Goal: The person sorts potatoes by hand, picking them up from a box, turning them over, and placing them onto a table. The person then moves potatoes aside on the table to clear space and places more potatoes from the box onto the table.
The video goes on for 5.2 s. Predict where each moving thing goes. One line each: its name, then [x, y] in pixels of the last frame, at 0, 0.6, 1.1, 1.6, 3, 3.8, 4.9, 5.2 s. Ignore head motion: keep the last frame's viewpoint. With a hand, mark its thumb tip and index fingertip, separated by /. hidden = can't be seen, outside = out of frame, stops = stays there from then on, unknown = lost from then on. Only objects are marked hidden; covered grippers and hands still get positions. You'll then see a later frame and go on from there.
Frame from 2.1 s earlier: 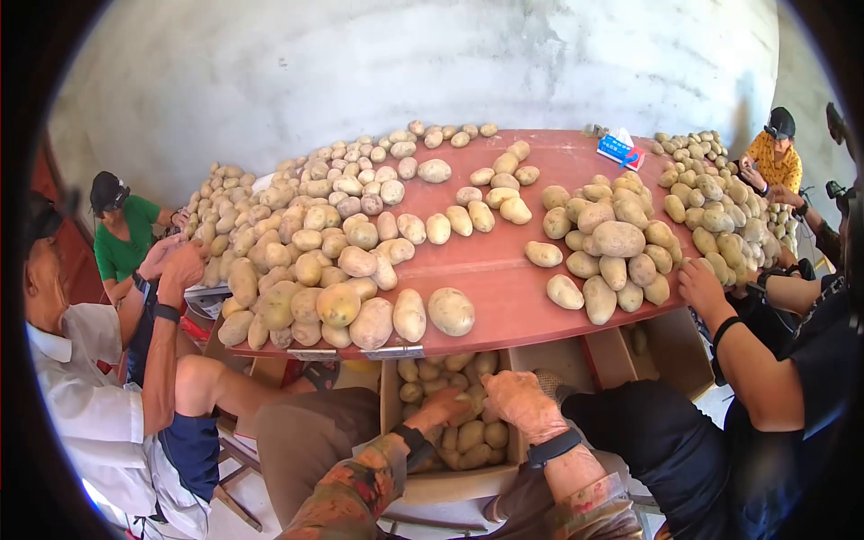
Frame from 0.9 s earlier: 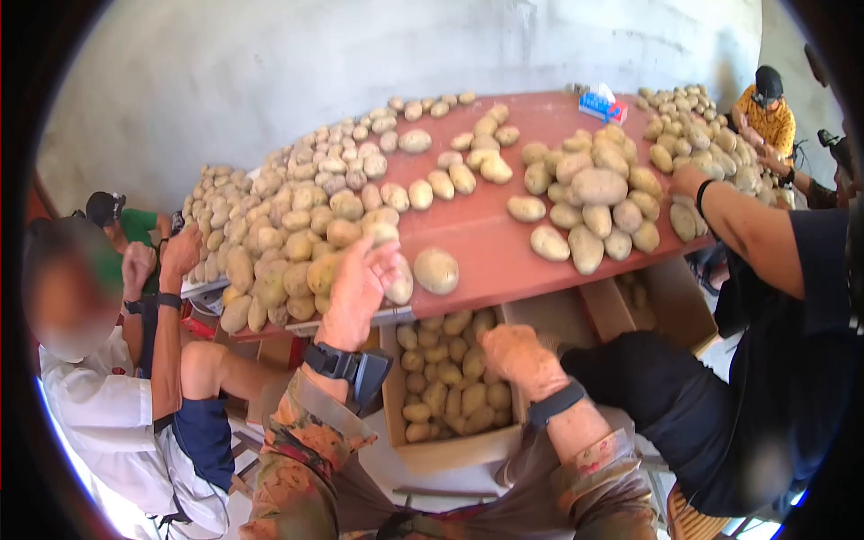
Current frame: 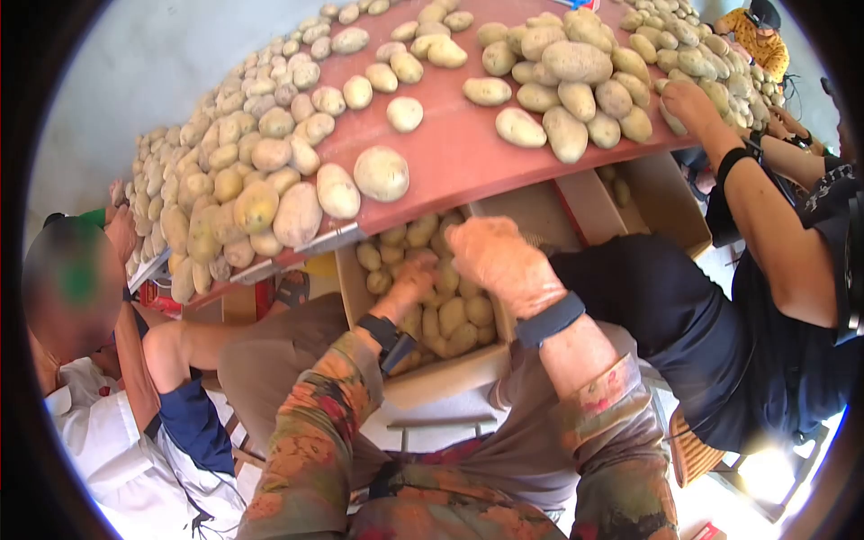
pale blemished potato: hidden hidden [452, 292] [455, 197] [426, 156] [434, 160] stops
left hand: [438, 274]/[436, 262] [461, 283]/[455, 271] [440, 300]/[448, 267] [445, 224]/[449, 191] [379, 298]/[383, 290] [391, 286]/[396, 279] [460, 304]/[463, 290] [452, 305]/[454, 296]
right hand: [460, 259]/[464, 247] [452, 263]/[455, 251] [461, 255]/[466, 241] [454, 183]/[465, 160] [424, 187]/[442, 135] [432, 187]/[445, 142] [450, 159]/[479, 112] [449, 156]/[472, 120]

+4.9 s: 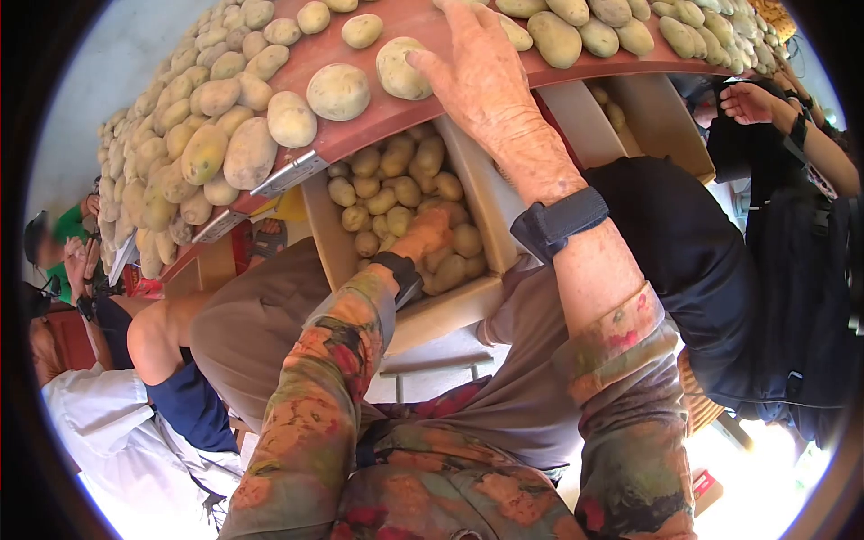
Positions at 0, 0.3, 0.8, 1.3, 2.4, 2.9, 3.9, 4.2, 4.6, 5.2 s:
left hand: [445, 234]/[447, 219] [436, 236]/[438, 226] [437, 246]/[438, 227] [442, 262]/[443, 239] [380, 139]/[390, 118] [367, 228]/[377, 218] [316, 301]/[331, 281] [288, 324]/[302, 305] [289, 338]/[306, 318] [284, 341]/[301, 323]
right hand: [415, 59]/[448, 5] [413, 56]/[440, 14] [402, 58]/[419, 19] [402, 81]/[407, 44] [442, 67]/[464, 3] [457, 59]/[462, 13] [420, 24]/outside [380, 35]/outside [382, 46]/[375, 7] [404, 40]/[395, 8]

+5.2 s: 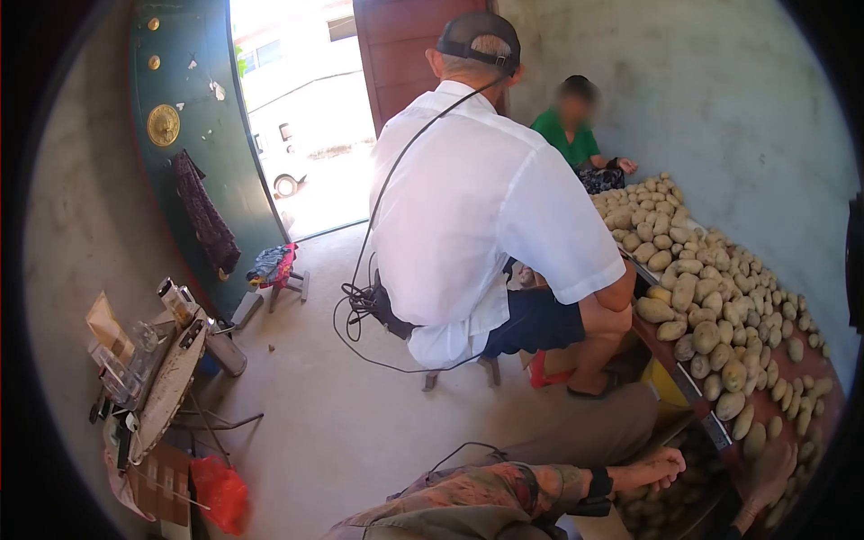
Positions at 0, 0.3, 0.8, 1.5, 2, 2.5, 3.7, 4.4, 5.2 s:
left hand: [677, 466]/[679, 471] [675, 469]/[676, 475] [664, 491]/[666, 493] [655, 499]/[657, 503] [652, 499]/[653, 503] [644, 506]/[643, 509] [634, 514]/[633, 517] [631, 510]/[628, 514] [632, 507]/[628, 511]
right hand: [775, 457]/[788, 445] [778, 459]/[791, 446] [781, 466]/[794, 455] [783, 473]/[797, 463] [782, 474]/[795, 465] [779, 474]/[792, 463] [762, 481]/[777, 467] stops

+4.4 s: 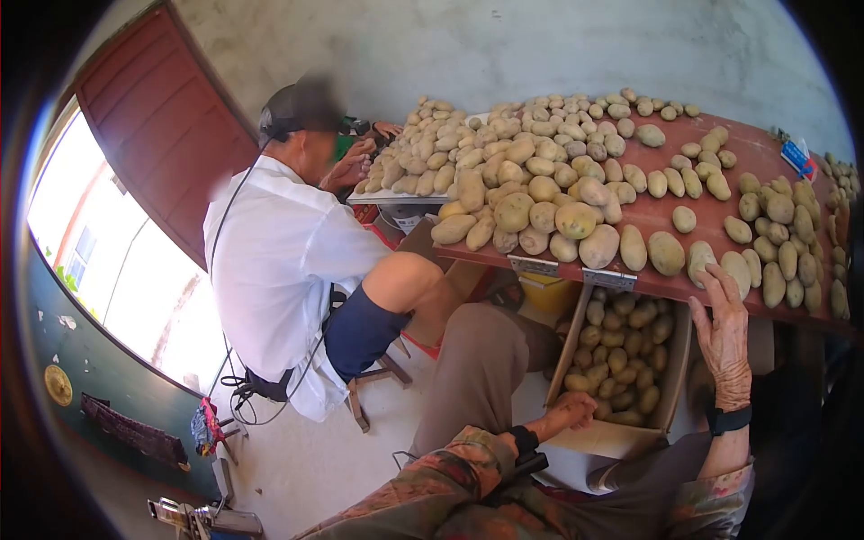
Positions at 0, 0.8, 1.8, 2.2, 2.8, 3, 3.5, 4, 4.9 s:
smooth pale potato: hidden hidden hidden hidden hidden hidden [663, 365] [651, 307] [714, 225]
left hand: [590, 407]/[594, 409] [590, 403]/[592, 406] [639, 345]/[640, 349] [639, 370]/[639, 369] [644, 406]/[646, 395] [652, 406]/[654, 394] [668, 343]/[676, 346] [651, 292]/[657, 288] [623, 318]/[629, 314]
right hand: [699, 301]/[706, 273] [699, 301]/[705, 274] [717, 300]/[726, 281] [712, 296]/[722, 274] [688, 308]/[695, 300] [680, 318]/[686, 308] [679, 316]/[687, 299] [657, 321]/[666, 284] [714, 239]/[724, 217]

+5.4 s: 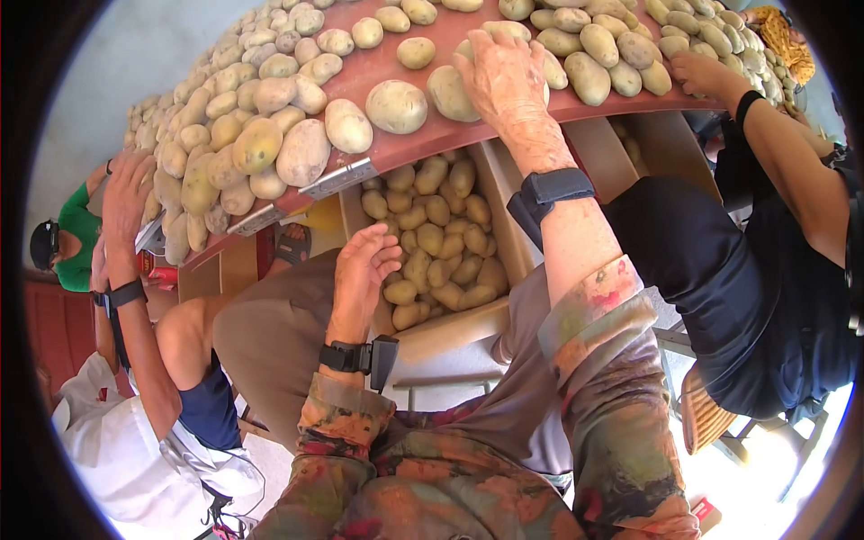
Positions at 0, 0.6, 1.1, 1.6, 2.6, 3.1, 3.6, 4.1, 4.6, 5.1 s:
large oblong potato: hidden hidden hidden hidden [456, 259] [347, 192] [321, 66] [349, 56] [355, 77] [356, 73]
left hand: [377, 238]/[383, 227] [424, 226]/[420, 216] [446, 248]/[441, 230] [439, 259]/[433, 244] [448, 263]/[452, 234] [321, 176]/[339, 132] [337, 68]/[311, 22] [367, 59]/[350, 26] [356, 72]/[352, 60] [363, 83]/[346, 59]
right hand: [460, 57]/[473, 42] [379, 146]/[390, 132] [397, 171]/[412, 167] [405, 174]/[408, 172] [419, 186]/[429, 174] [427, 185]/[434, 174] [431, 188]/[436, 179] [427, 188]/[432, 176] [434, 193]/[438, 178] [441, 195]/[444, 181]

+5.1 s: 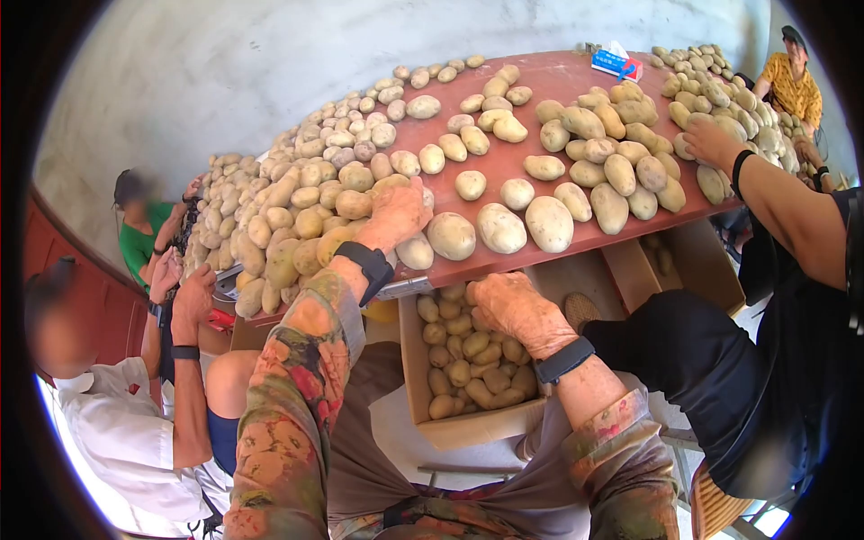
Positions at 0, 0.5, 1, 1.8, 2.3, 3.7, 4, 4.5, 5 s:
yellowish oval potato: hidden hidden hidden hidden hidden [420, 320] [404, 217] [437, 198] [423, 199]
left hand: [427, 211]/[414, 186] [425, 216]/[414, 193] [415, 196]/[425, 183] [287, 195]/[294, 181] [290, 198]/[298, 183] [289, 206]/[297, 195] [290, 204]/[298, 194] [290, 203]/[299, 192] [296, 202]/[305, 190]
right hand: [480, 312]/[484, 301] [481, 308]/[485, 298] [497, 320]/[501, 308] [489, 333]/[493, 321] [473, 349]/[470, 337] [428, 335]/[419, 307] [404, 240]/[407, 202] [436, 208]/[441, 184] [420, 198]/[430, 184]

